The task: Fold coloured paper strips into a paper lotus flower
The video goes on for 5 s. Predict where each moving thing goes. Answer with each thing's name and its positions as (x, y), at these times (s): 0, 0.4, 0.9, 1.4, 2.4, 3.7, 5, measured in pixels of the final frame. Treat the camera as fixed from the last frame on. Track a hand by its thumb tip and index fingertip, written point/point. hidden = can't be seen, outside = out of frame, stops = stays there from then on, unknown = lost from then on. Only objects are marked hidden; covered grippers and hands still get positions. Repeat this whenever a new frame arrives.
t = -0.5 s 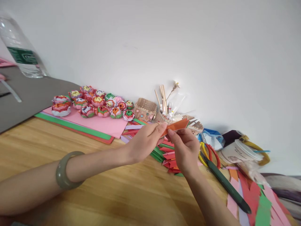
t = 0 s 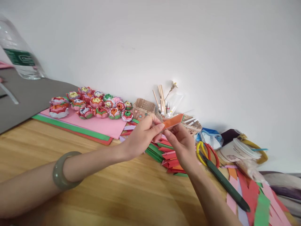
orange folded paper strip bundle: (170, 122) (172, 123) (177, 136) (172, 149) (161, 117) (168, 114) (162, 129)
left hand: (164, 123)/(161, 129) (167, 123)/(161, 127) (172, 132)/(165, 133) (171, 146)/(164, 147) (154, 120)/(151, 125) (162, 115)/(157, 120) (167, 128)/(165, 133)
right hand: (164, 130)/(163, 131) (166, 136)/(165, 139) (170, 140)/(167, 144) (180, 132)/(174, 135) (170, 128)/(174, 116) (168, 132)/(161, 134) (169, 132)/(166, 136)

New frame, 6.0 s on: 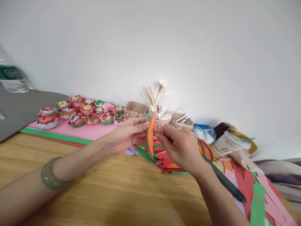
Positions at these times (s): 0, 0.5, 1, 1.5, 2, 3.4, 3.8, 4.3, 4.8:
orange folded paper strip bundle: (150, 133) (149, 133) (149, 132) (144, 132) (145, 136) (148, 130) (150, 131) (149, 130) (152, 132)
left hand: (152, 124)/(154, 125) (153, 127)/(155, 126) (152, 128)/(152, 126) (150, 129)/(151, 128) (151, 132)/(152, 130) (148, 113)/(149, 127) (146, 122)/(151, 127) (150, 121)/(150, 127) (145, 122)/(146, 130)
right hand: (158, 133)/(155, 137) (158, 130)/(158, 134) (158, 130)/(158, 134) (162, 126)/(157, 128) (154, 134)/(151, 134) (155, 130)/(153, 132) (153, 128)/(154, 134) (156, 128)/(154, 130) (155, 130)/(157, 136)

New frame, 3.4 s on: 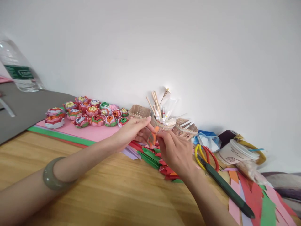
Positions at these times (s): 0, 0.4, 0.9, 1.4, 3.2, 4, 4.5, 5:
orange folded paper strip bundle: (153, 136) (156, 137) (154, 136) (158, 138) (172, 152) (193, 125) (193, 127) (201, 115)
red and yellow scissors: (204, 154) (204, 154) (204, 154) (204, 154) (204, 154) (204, 154) (201, 153) (234, 160)
long dark green craft tool: (228, 189) (228, 189) (228, 189) (228, 189) (228, 189) (225, 160) (236, 178) (236, 178)
left hand: (154, 119)/(154, 132) (151, 128)/(156, 133) (156, 127)/(156, 133) (150, 128)/(151, 136) (163, 156)/(166, 143) (199, 124)/(193, 118) (197, 125)/(191, 122) (207, 114)/(200, 112)
right hand: (160, 136)/(158, 138) (158, 134)/(159, 140) (161, 134)/(159, 136) (160, 136)/(162, 143) (172, 151)/(169, 159) (229, 168)/(228, 163) (205, 160)/(208, 165) (225, 158)/(224, 169)

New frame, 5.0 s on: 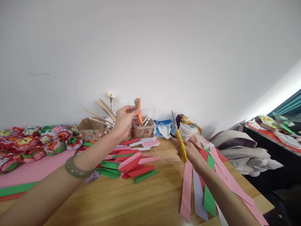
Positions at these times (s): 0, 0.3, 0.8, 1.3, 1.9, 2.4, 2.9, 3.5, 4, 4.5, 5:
orange folded paper strip bundle: (139, 112) (148, 114) (162, 125) (165, 128) (160, 131) (112, 142) (81, 138) (86, 140) (89, 138) (90, 143) (91, 142)
red and yellow scissors: (179, 138) (180, 150) (174, 149) (175, 149) (170, 148) (173, 147) stops
left hand: (143, 110)/(138, 109) (152, 113)/(149, 112) (168, 123)/(162, 122) (171, 126)/(165, 125) (160, 129)/(162, 126) (112, 139)/(116, 133) (87, 133)/(87, 131) (86, 133)/(94, 132) (90, 136)/(92, 134) (92, 137)/(98, 128) (94, 149)/(92, 115)
right hand: (171, 140)/(174, 149) (176, 147)/(172, 161) (171, 142)/(169, 157) (174, 143)/(171, 158) (168, 148)/(173, 153) (118, 148)/(114, 135) (89, 146)/(67, 135) (85, 139)/(91, 138) (94, 137)/(91, 141) (88, 168)/(85, 120) (94, 170)/(85, 122)

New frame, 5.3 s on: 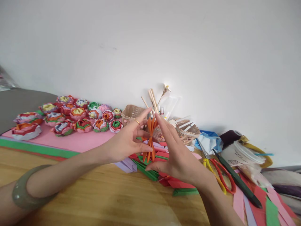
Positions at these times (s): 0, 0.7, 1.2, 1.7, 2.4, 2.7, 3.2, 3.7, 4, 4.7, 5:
left hand: (155, 148)/(152, 106) (153, 148)/(156, 108) (153, 151)/(158, 116) (148, 156)/(156, 118) (146, 149)/(154, 123) (145, 147)/(161, 125) (144, 143)/(153, 132) (147, 138)/(148, 137) (147, 136)/(147, 138) (148, 137)/(148, 138) (148, 143)/(153, 136)
right hand: (145, 166)/(156, 114) (157, 152)/(154, 124) (158, 143)/(154, 139) (153, 142)/(151, 142) (153, 140)/(152, 139) (159, 138)/(155, 144) (156, 140)/(151, 144) (155, 139)/(151, 141) (155, 139)/(152, 140) (155, 139)/(151, 141) (160, 140)/(154, 141)

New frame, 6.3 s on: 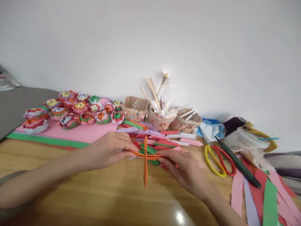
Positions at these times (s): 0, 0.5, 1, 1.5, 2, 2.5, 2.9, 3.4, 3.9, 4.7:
orange folded paper strip bundle: (146, 157) (136, 186) (135, 186) (134, 185) (145, 150) (150, 159) (148, 163) (149, 165) (151, 169) (148, 169)
left hand: (135, 152)/(141, 156) (128, 156)/(133, 155) (133, 167)/(134, 169) (136, 169)/(134, 169) (145, 152)/(146, 145) (147, 156)/(149, 157) (144, 165)/(150, 169) (144, 171)/(147, 178) (142, 172)/(145, 187) (141, 177)/(143, 191)
right hand: (160, 158)/(155, 158) (162, 171)/(155, 168) (141, 173)/(137, 165) (137, 176)/(136, 167) (149, 154)/(145, 146) (156, 159)/(152, 155) (157, 164)/(150, 164) (156, 170)/(150, 174) (157, 175)/(151, 178) (157, 176)/(152, 182)

